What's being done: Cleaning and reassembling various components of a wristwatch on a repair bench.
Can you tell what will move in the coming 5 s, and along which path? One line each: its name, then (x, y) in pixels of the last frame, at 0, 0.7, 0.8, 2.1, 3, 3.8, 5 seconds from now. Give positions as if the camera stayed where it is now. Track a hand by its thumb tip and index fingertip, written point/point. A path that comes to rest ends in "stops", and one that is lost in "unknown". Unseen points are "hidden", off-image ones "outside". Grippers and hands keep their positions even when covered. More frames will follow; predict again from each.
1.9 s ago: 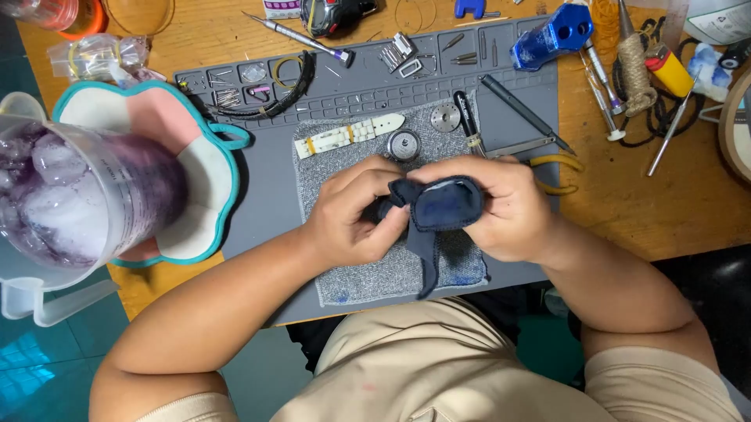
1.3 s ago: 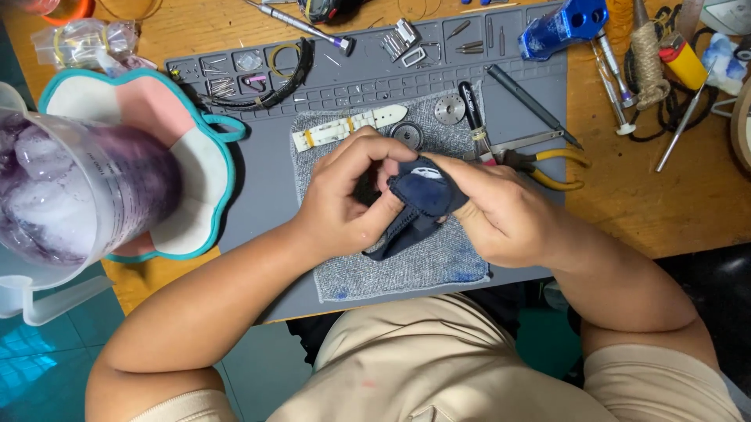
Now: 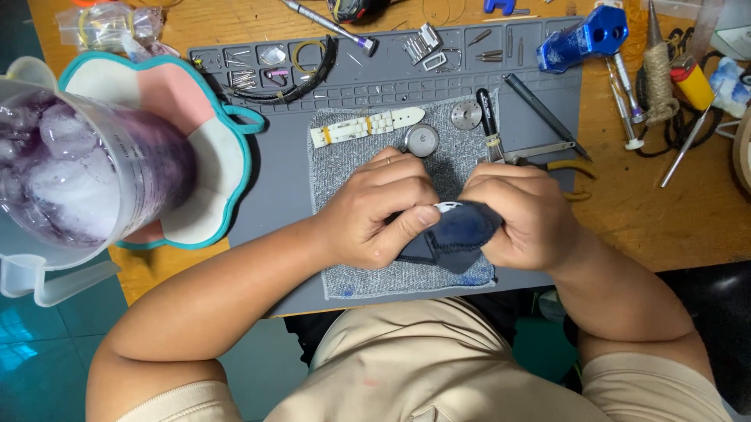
dark navy cleaning cloth: (454, 236) (442, 224) (447, 226) (446, 197) (450, 202) (494, 180) (608, 119)
white plastic movement spacer ring: (445, 207) hidden hidden hidden hidden (446, 181) (446, 159)
left hand: (434, 209)/(433, 218) (438, 200)/(423, 217) (440, 202)/(424, 217) (420, 184)/(415, 201) (427, 188)/(427, 201) (427, 184)/(430, 199) (426, 233)/(377, 186)
right hand: (457, 204)/(460, 216) (464, 192)/(461, 214) (465, 193)/(461, 213) (475, 172)/(463, 190) (479, 164)/(468, 188) (532, 148)/(505, 148) (440, 178)/(451, 144)

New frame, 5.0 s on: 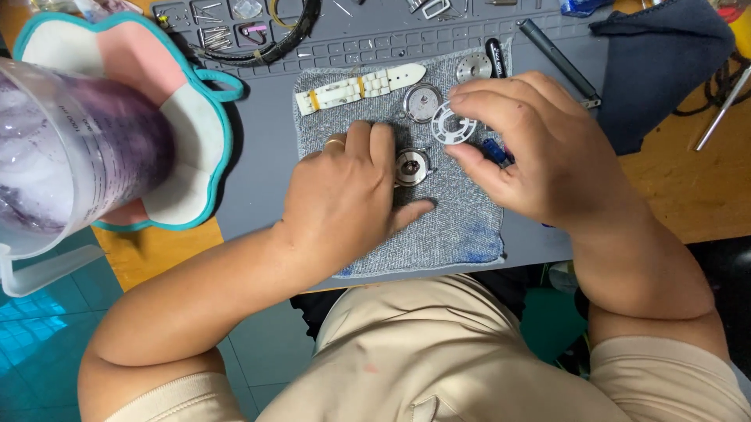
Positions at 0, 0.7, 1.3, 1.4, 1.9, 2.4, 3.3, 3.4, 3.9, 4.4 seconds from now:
dark navy cleaning cloth: (659, 64) (659, 64) (659, 64) (659, 64) (615, 66) (639, 72) (445, 189) (446, 181) (462, 165) (529, 189)
white plastic movement spacer ring: (453, 123) (456, 126) (455, 145) stops
left hand: (431, 209)/(375, 157) (421, 187)/(395, 152) (449, 202)/(402, 156) (414, 137)/(391, 130) (398, 123)/(387, 123) (411, 130)/(400, 126) (424, 183)/(426, 178) (428, 188)/(429, 184) (435, 189)/(468, 170) (424, 183)/(456, 162)
right hand: (446, 146)/(459, 105) (449, 149)/(462, 98) (455, 177)/(445, 120) (458, 166)/(454, 111) (659, 35)/(647, 56) (638, 48)/(703, 57) (490, 207)/(453, 184) (455, 197)/(451, 183) (464, 171)/(471, 161) (594, 126)/(544, 134)

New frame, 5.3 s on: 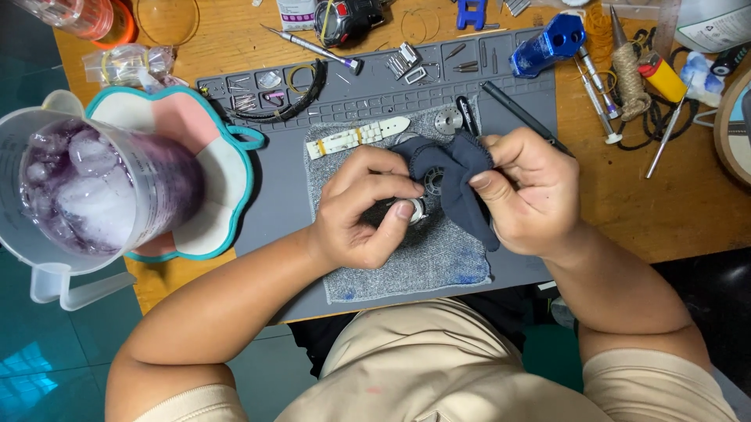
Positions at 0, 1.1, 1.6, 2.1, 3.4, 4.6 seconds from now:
dark navy cleaning cloth: (455, 178) (452, 202) (441, 197) (431, 180) (440, 171) (564, 122)
left hand: (404, 200)/(421, 188) (436, 205)/(440, 183) (428, 191)/(435, 182) (420, 177)/(422, 162) (415, 184)/(415, 184) (407, 167)/(420, 136)
right hand: (480, 166)/(477, 175) (450, 174)/(456, 195) (449, 176)/(451, 193) (428, 219)/(426, 164) (460, 172)/(452, 175) (422, 153)/(421, 157)

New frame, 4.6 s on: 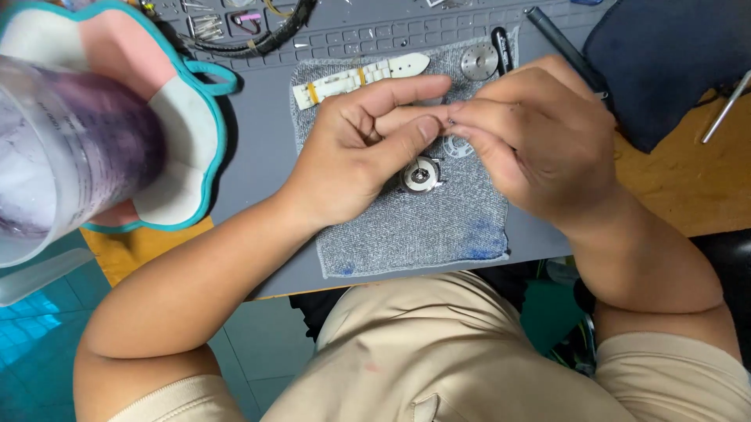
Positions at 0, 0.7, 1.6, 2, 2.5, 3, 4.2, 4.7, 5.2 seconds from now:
silver watch case with movement: (420, 175) (418, 168) (436, 116) (436, 121) (436, 121) (408, 78) (438, 117) (438, 118) (442, 123)
tiny silver button battery: (452, 121) (486, 104) (451, 127) (446, 126) hidden hidden (443, 122) (441, 123) hidden
left hand: (431, 127)/(448, 83) (414, 176)/(388, 156) (435, 129)/(435, 94) (436, 130)/(435, 101) (436, 129)/(435, 103) (409, 90)/(400, 61) (435, 134)/(443, 95) (434, 132)/(442, 99) (436, 135)/(449, 100)
right hand: (453, 109)/(453, 114) (495, 101)/(495, 96) (464, 119)/(462, 118) (451, 120)/(458, 120) (453, 122)/(480, 116) (430, 158)/(438, 152) (457, 117)/(455, 120) (448, 115)/(453, 114) (448, 128)/(473, 96)

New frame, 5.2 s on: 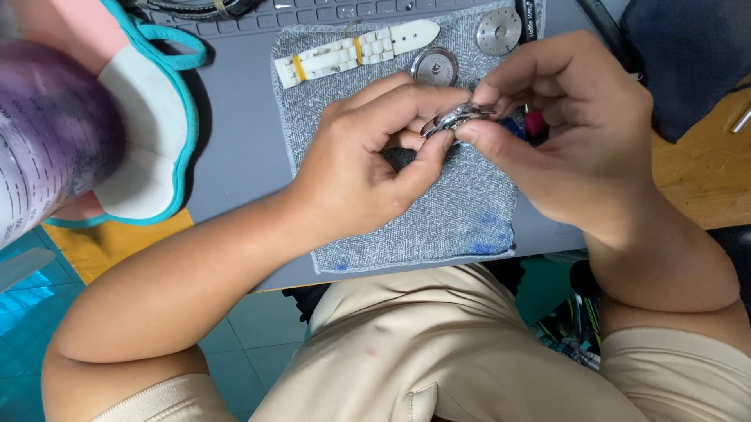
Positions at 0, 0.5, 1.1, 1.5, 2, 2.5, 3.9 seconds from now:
white plastic movement spacer ring: (472, 124) (472, 124) (472, 124) (507, 111) (500, 82) (495, 89) (457, 114)
silver watch case with movement: (456, 118) (446, 108) (439, 104) (436, 90) (439, 87) (445, 92) (456, 114)
left hand: (450, 135)/(469, 95) (436, 115)/(451, 80) (430, 108)/(448, 74) (429, 98)/(446, 63) (430, 97)/(441, 55) (425, 104)/(450, 58) (449, 131)/(470, 82)
right hand: (463, 124)/(495, 87) (506, 94)/(507, 57) (474, 148)/(488, 105) (494, 127)/(519, 92) (489, 114)/(512, 47) (507, 93)/(504, 60) (474, 111)/(478, 71)

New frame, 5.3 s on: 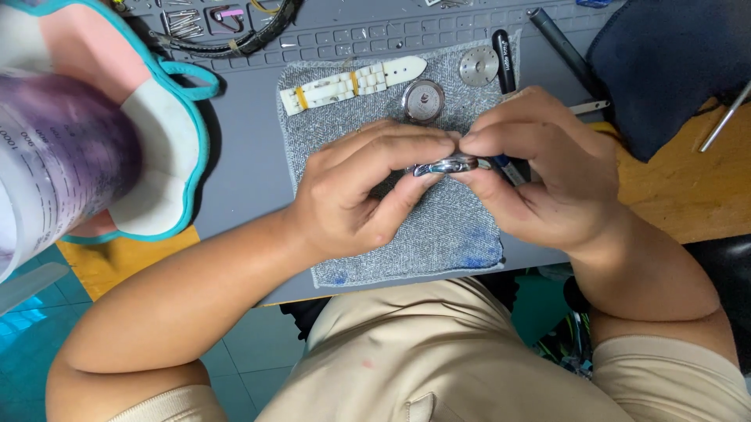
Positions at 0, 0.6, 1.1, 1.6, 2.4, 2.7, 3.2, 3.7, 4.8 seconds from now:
silver watch case with movement: (449, 165) (458, 189) (460, 187) (461, 193) (465, 212) (463, 211) (461, 207) (447, 143) (439, 149)
left hand: (426, 177)/(445, 144) (430, 196)/(454, 169) (433, 192)/(454, 167) (432, 202)/(456, 174) (437, 211)/(460, 193) (433, 216)/(458, 193) (427, 216)/(453, 188) (432, 163)/(439, 128) (436, 156)/(442, 145)
right hand: (464, 170)/(470, 143) (482, 194)/(473, 166) (478, 194)/(475, 167) (483, 204)/(474, 173) (490, 222)/(483, 192) (488, 218)/(482, 187) (485, 213)/(482, 186) (451, 149)/(464, 133) (532, 99)/(561, 53)

